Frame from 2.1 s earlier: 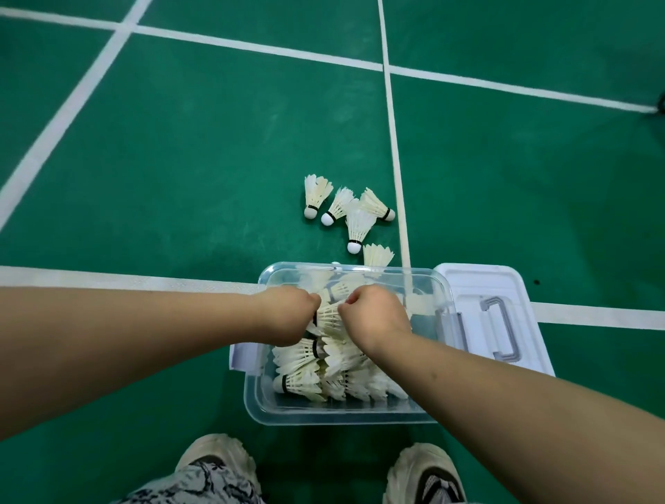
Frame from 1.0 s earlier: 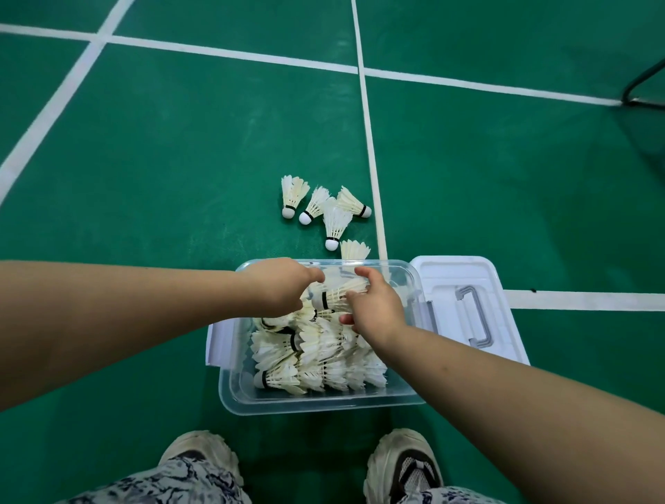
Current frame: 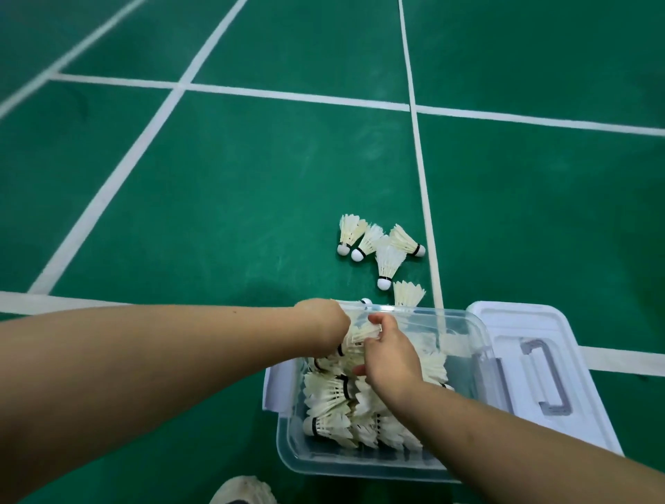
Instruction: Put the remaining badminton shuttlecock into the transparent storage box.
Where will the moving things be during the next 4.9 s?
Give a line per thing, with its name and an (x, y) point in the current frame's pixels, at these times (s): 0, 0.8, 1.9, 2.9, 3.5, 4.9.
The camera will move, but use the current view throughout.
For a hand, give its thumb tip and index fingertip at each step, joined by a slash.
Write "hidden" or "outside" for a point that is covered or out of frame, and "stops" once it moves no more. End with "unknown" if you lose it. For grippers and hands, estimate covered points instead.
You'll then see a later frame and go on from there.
frayed white shuttlecock: (368, 242) (368, 242) (368, 242) (368, 242) (374, 234) (385, 225)
white feather shuttlecock: (389, 262) (389, 262) (389, 262) (389, 262) (389, 262) (406, 243)
cream feather shuttlecock: (407, 297) (407, 297) (407, 297) (407, 297) (407, 297) (425, 278)
left hand: (324, 326)/(327, 327) (318, 328)/(318, 334) (354, 363)/(363, 326) (366, 277)/(369, 240) (384, 260)/(378, 221) (375, 220)/(371, 221)
right hand: (375, 339)/(367, 311) (366, 338)/(380, 326) (380, 335)/(375, 346) (398, 277)/(420, 251) (383, 283)/(409, 241) (411, 240)/(413, 245)

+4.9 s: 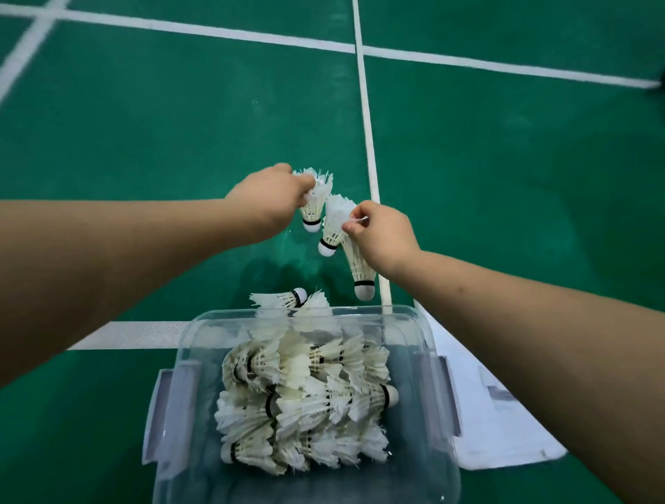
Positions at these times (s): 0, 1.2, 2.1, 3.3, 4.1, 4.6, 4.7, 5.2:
frayed white shuttlecock: (315, 200) (305, 287) (288, 285) (295, 313) (309, 337) (313, 330) (313, 334) (299, 358)
white feather shuttlecock: (336, 223) (349, 378) (293, 370) (286, 421) stops
cream feather shuttlecock: (359, 267) (371, 411) (326, 401) (358, 412) (341, 353) (331, 343) (332, 344) hidden
left hand: (300, 194)/(295, 196) (292, 299)/(273, 292) (271, 295)/(257, 283) (283, 325)/(269, 308) (298, 333)/(281, 325) (289, 328)/(288, 323) (289, 331)/(288, 324) (275, 362)/(270, 344)
right hand: (343, 219)/(347, 224) (376, 349)/(369, 364) (344, 368)/(327, 366) (373, 358)/(369, 382) (340, 352)/(359, 364) (325, 346)/(343, 363) (320, 348)/(339, 360) (316, 364)/(308, 313)

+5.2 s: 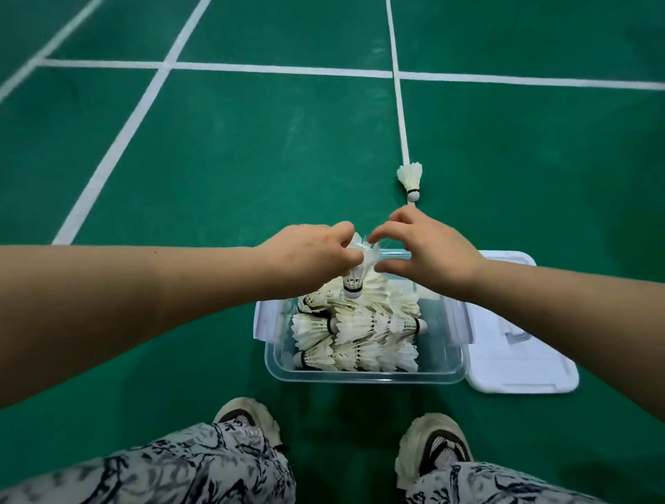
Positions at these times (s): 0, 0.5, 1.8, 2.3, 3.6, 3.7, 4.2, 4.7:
frayed white shuttlecock: (359, 267) (358, 314) (339, 312) (349, 327) (337, 345) stops
left hand: (345, 264)/(341, 255) (344, 279)/(348, 257) (364, 301)/(351, 299) (370, 311)/(367, 318) (310, 343)/(311, 341) (314, 346)/(318, 346) (379, 250)/(374, 256) (389, 203)/(390, 188)
right hand: (372, 264)/(365, 237) (362, 310)/(367, 318) (361, 312)/(352, 280) (361, 329)/(358, 324) (355, 359)/(351, 359) (349, 364)/(345, 359) (377, 263)/(379, 268) (405, 196)/(397, 199)

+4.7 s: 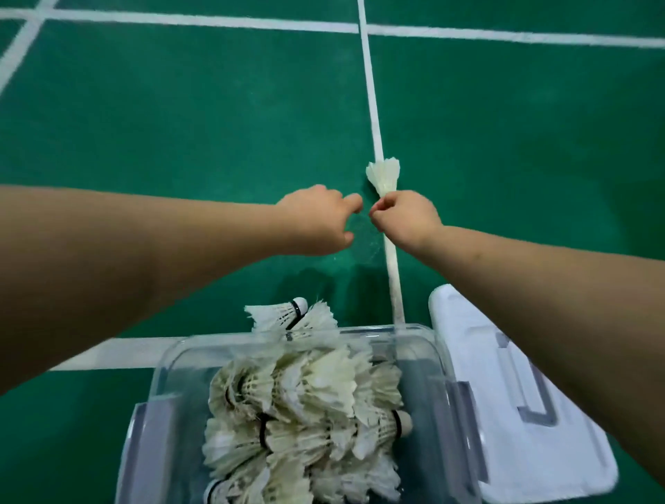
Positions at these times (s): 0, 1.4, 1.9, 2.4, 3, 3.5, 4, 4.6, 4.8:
cream feather shuttlecock: (383, 178) (401, 234) (383, 465) (305, 486) (316, 500) (310, 501) stops
left hand: (352, 230)/(354, 204) (400, 252)/(375, 182) (317, 451)/(316, 355) outside/(288, 437) outside/(312, 473) (277, 413)/(296, 400) (277, 270)/(266, 266) (282, 305)/(278, 270) (280, 291)/(283, 268)
right hand: (375, 216)/(365, 219) (404, 193)/(390, 206) (396, 461)/(375, 455) (321, 487)/outside outside (311, 356)/(306, 362) (335, 280)/(355, 284) (317, 299)/(324, 309) (314, 288)/(330, 299)

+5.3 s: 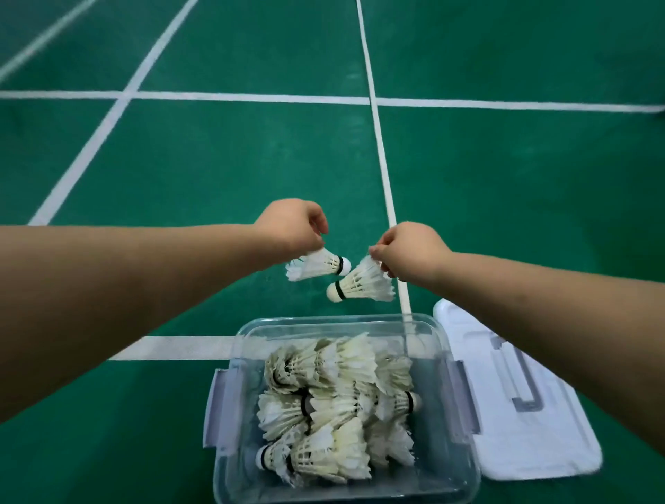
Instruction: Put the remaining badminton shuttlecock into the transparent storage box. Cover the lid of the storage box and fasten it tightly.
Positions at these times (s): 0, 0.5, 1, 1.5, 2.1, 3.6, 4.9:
white feather shuttlecock: (317, 265) (327, 355) (359, 361) (370, 362) (406, 390) (414, 438) (420, 442)
white feather shuttlecock: (362, 282) (392, 413) (386, 448) (372, 445) stops
left hand: (315, 241)/(326, 233) (328, 307)/(348, 298) (358, 317)/(373, 310) (364, 312)/(386, 306) (417, 353)/(445, 323) (419, 402)/(417, 389) (507, 327)/(493, 324)
right hand: (371, 246)/(380, 264) (406, 358)/(412, 378) (395, 406)/(402, 434) (380, 392)/(404, 404) (395, 359)/(403, 345) (416, 395)/(440, 414) (521, 380)/(518, 377)

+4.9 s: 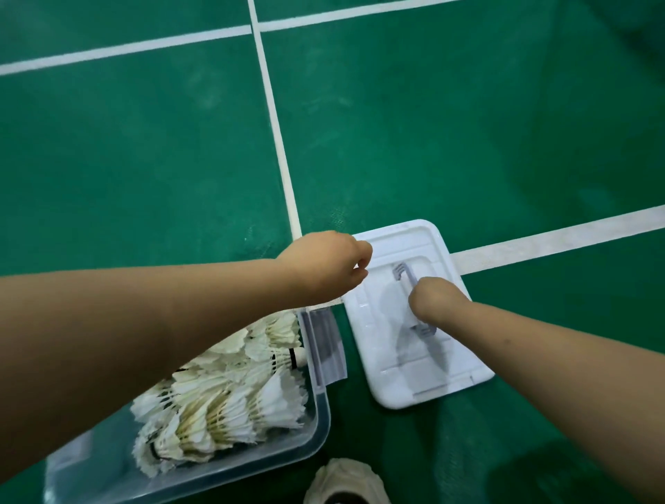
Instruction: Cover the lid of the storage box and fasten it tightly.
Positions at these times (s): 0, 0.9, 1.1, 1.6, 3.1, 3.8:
white box lid with grey handle: (414, 312) (225, 341) (196, 372) (193, 384) (214, 374) (206, 374)
left hand: (366, 261)/(358, 261) (171, 294)/(161, 249) (145, 343)/(138, 297) (162, 361)/(138, 292) (69, 345)/(65, 385) (74, 346)/(65, 381)
right hand: (415, 307)/(418, 304) (204, 297)/(227, 314) (159, 339)/(183, 351) (155, 365)/(182, 373) (272, 321)/(336, 314) (272, 316)/(302, 341)

